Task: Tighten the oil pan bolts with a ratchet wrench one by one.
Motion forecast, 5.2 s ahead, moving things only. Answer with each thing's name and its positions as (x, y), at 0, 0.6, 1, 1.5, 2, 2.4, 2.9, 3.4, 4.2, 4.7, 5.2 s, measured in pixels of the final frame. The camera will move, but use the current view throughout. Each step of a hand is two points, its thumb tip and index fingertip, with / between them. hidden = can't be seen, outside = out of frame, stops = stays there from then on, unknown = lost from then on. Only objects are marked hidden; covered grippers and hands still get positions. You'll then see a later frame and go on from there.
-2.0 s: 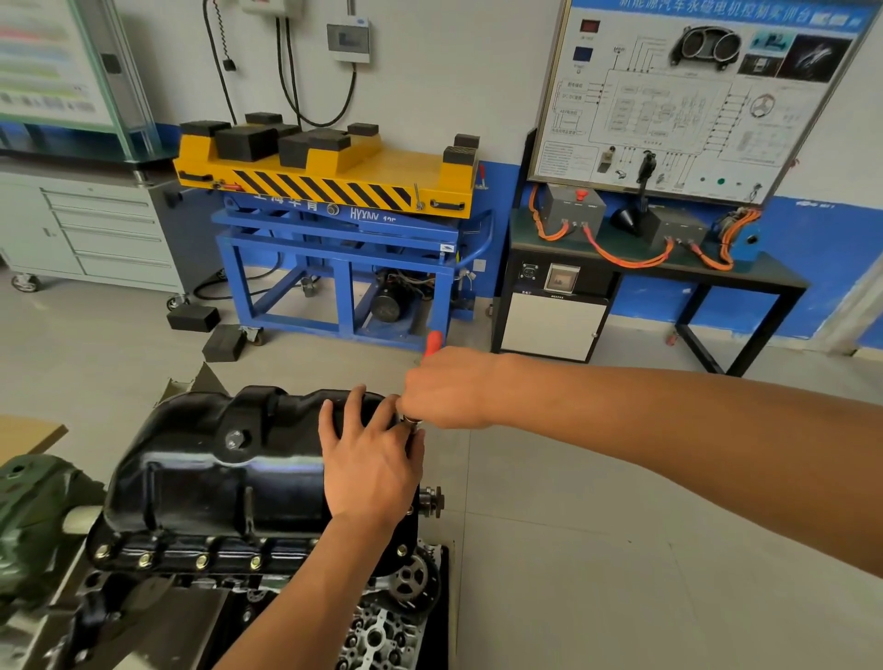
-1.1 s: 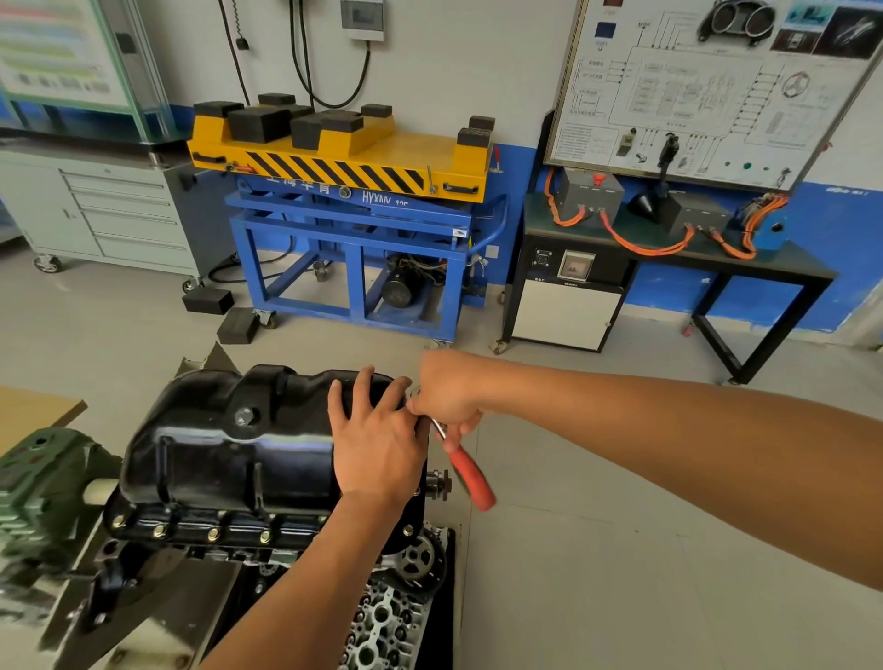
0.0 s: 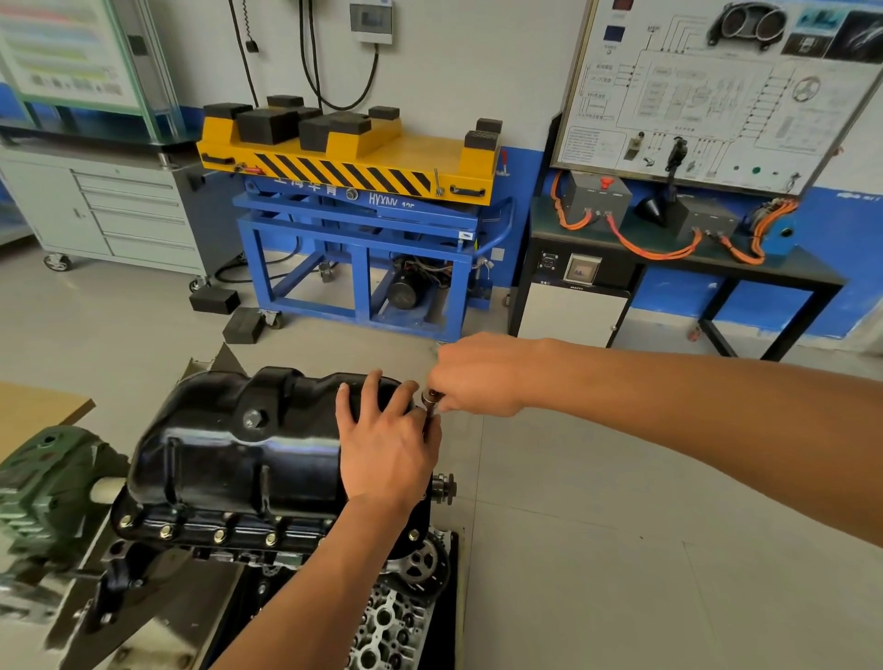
red-handled ratchet wrench: (432, 399) (437, 461) (449, 461) (424, 399) (433, 343) (490, 439) (434, 469) (504, 414) (431, 402) (455, 457) (463, 458)
left hand: (431, 414)/(420, 419) (422, 443)/(408, 409) (419, 422)/(419, 413) (431, 410)/(422, 416) (427, 413)/(417, 416) (431, 417)/(417, 422) (417, 434)/(415, 414) (428, 416)/(419, 417) (428, 414)/(416, 417) (425, 421)/(416, 412) (425, 425)/(419, 413)
right hand: (436, 401)/(456, 396) (437, 454)/(441, 432) (417, 409)/(447, 431) (435, 399)/(458, 403) (447, 378)/(445, 390) (422, 408)/(466, 415) (412, 400)/(434, 427) (429, 409)/(459, 410) (439, 404)/(457, 400) (418, 394)/(455, 416) (418, 398)/(454, 421)

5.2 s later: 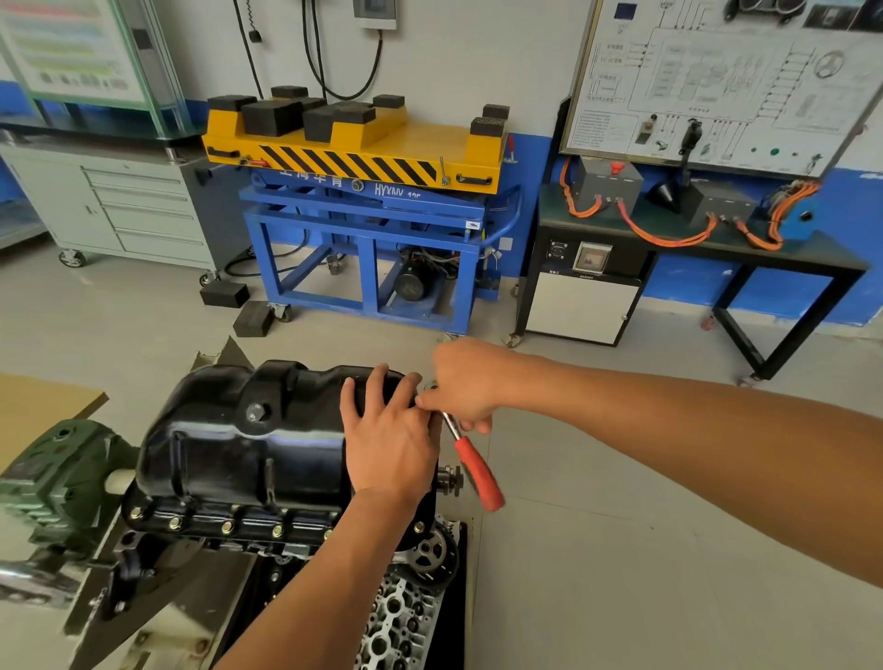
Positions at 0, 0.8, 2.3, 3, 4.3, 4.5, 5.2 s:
red-handled ratchet wrench: (466, 450) (437, 336) (431, 394) (431, 398) (432, 394) (453, 333) (435, 395)
right hand: (421, 391)/(457, 413) (458, 367)/(451, 379) (435, 397)/(459, 401) (446, 391)/(464, 398) (442, 391)/(451, 394) (465, 372)/(458, 388) (435, 399)/(464, 405)

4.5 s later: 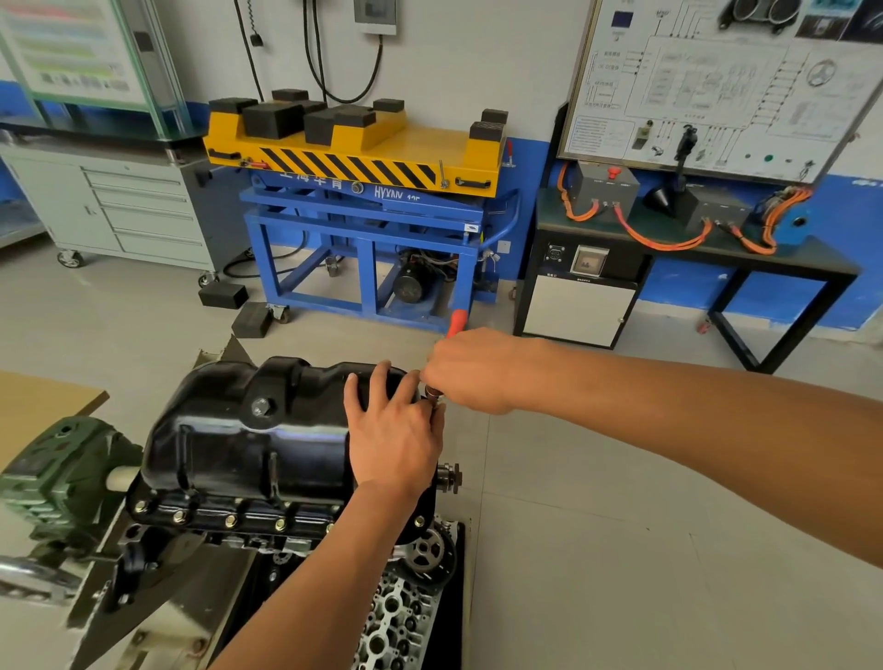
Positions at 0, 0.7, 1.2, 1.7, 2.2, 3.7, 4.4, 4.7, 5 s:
red-handled ratchet wrench: (454, 330) (436, 391) (442, 458) (430, 389) (436, 334) (484, 437) (431, 340) (433, 397) (489, 443)
left hand: (434, 406)/(425, 410) (436, 406)/(424, 415) (420, 430)/(418, 406) (434, 409)/(429, 412) stops
right hand: (465, 369)/(459, 384) (436, 395)/(464, 400) (427, 387)/(453, 414) (442, 388)/(457, 398) (459, 367)/(456, 383) (438, 400)/(462, 405) (452, 384)/(436, 396) (440, 399)/(461, 399) (435, 396)/(467, 408)

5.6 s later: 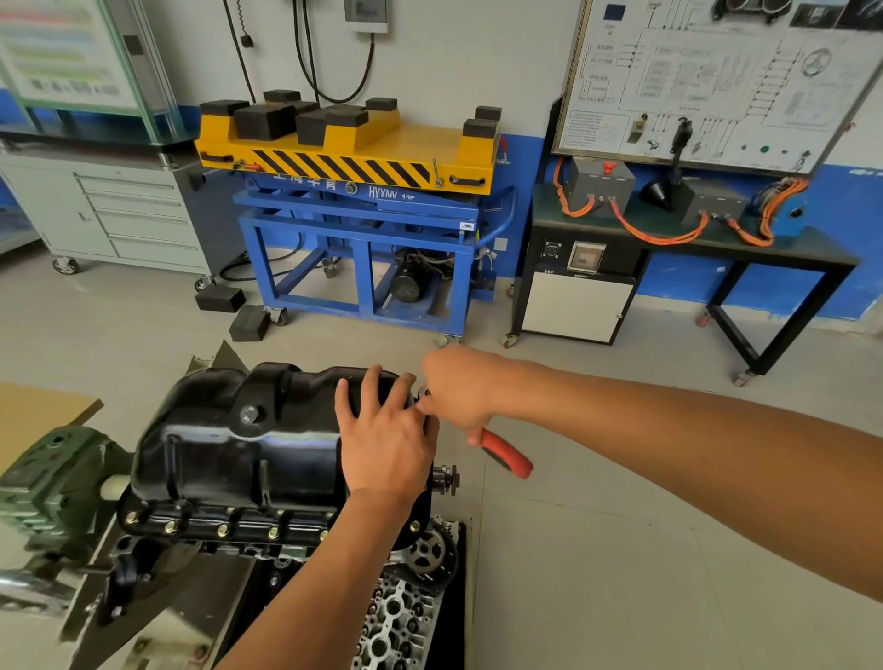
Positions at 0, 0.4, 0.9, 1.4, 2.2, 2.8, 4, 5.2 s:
red-handled ratchet wrench: (488, 441) (425, 344) (430, 392) (432, 385) (478, 497) (447, 499) (463, 494) (426, 428)
left hand: (426, 417)/(418, 411) (428, 409)/(416, 404) (425, 410)/(413, 417) (436, 402)/(421, 414) (432, 454)/(424, 448) (423, 446)/(418, 441) (428, 443)/(415, 434) (427, 433)/(413, 435)
right hand: (430, 390)/(443, 397) (445, 382)/(428, 395) (427, 405)/(432, 379) (426, 401)/(431, 372) (412, 429)/(447, 454) (405, 427)/(424, 451) (418, 430)/(441, 444) (443, 404)/(446, 419)

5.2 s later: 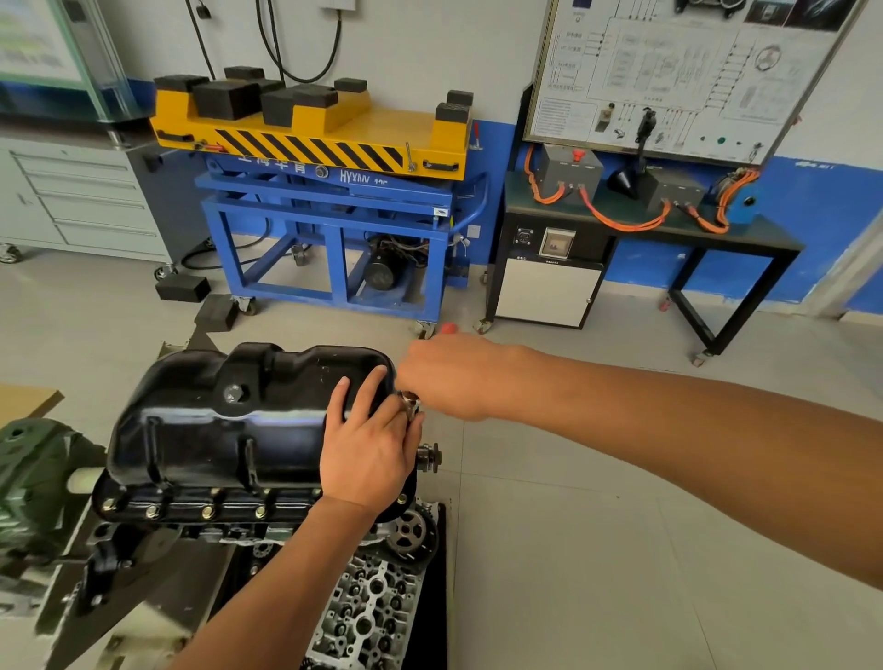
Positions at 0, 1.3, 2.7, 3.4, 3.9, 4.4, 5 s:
red-handled ratchet wrench: (413, 401) (410, 484) (463, 468) (487, 451) (409, 412) (388, 366) (415, 488)
left hand: (412, 408)/(398, 411) (410, 431)/(411, 400) (420, 424)/(408, 404) (414, 427)/(409, 408) (412, 419)/(405, 408) (413, 419)/(399, 420) (411, 430)/(408, 402)
right hand: (429, 378)/(432, 392) (395, 424)/(428, 428) (389, 412)/(438, 411) (405, 413)/(424, 410) (425, 393)/(428, 400) (412, 392)/(406, 400) (388, 417)/(434, 422)

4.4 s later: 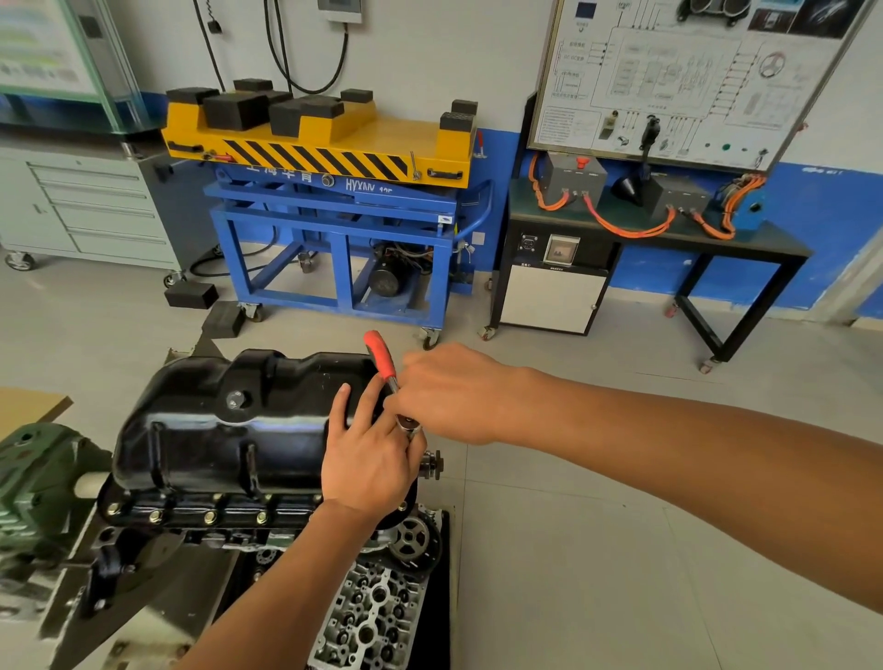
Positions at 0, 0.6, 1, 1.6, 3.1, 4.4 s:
red-handled ratchet wrench: (388, 373) (414, 495) (492, 454) (411, 415) (457, 474) (408, 425)
left hand: (414, 426)/(400, 427) (412, 437)/(409, 409) (416, 427)/(404, 418) (413, 423)/(405, 407) stops
right hand: (412, 399)/(406, 406) (388, 424)/(434, 429) (418, 422)/(436, 414) (439, 394)/(437, 403) (397, 429)/(446, 429) (422, 414)/(429, 411)

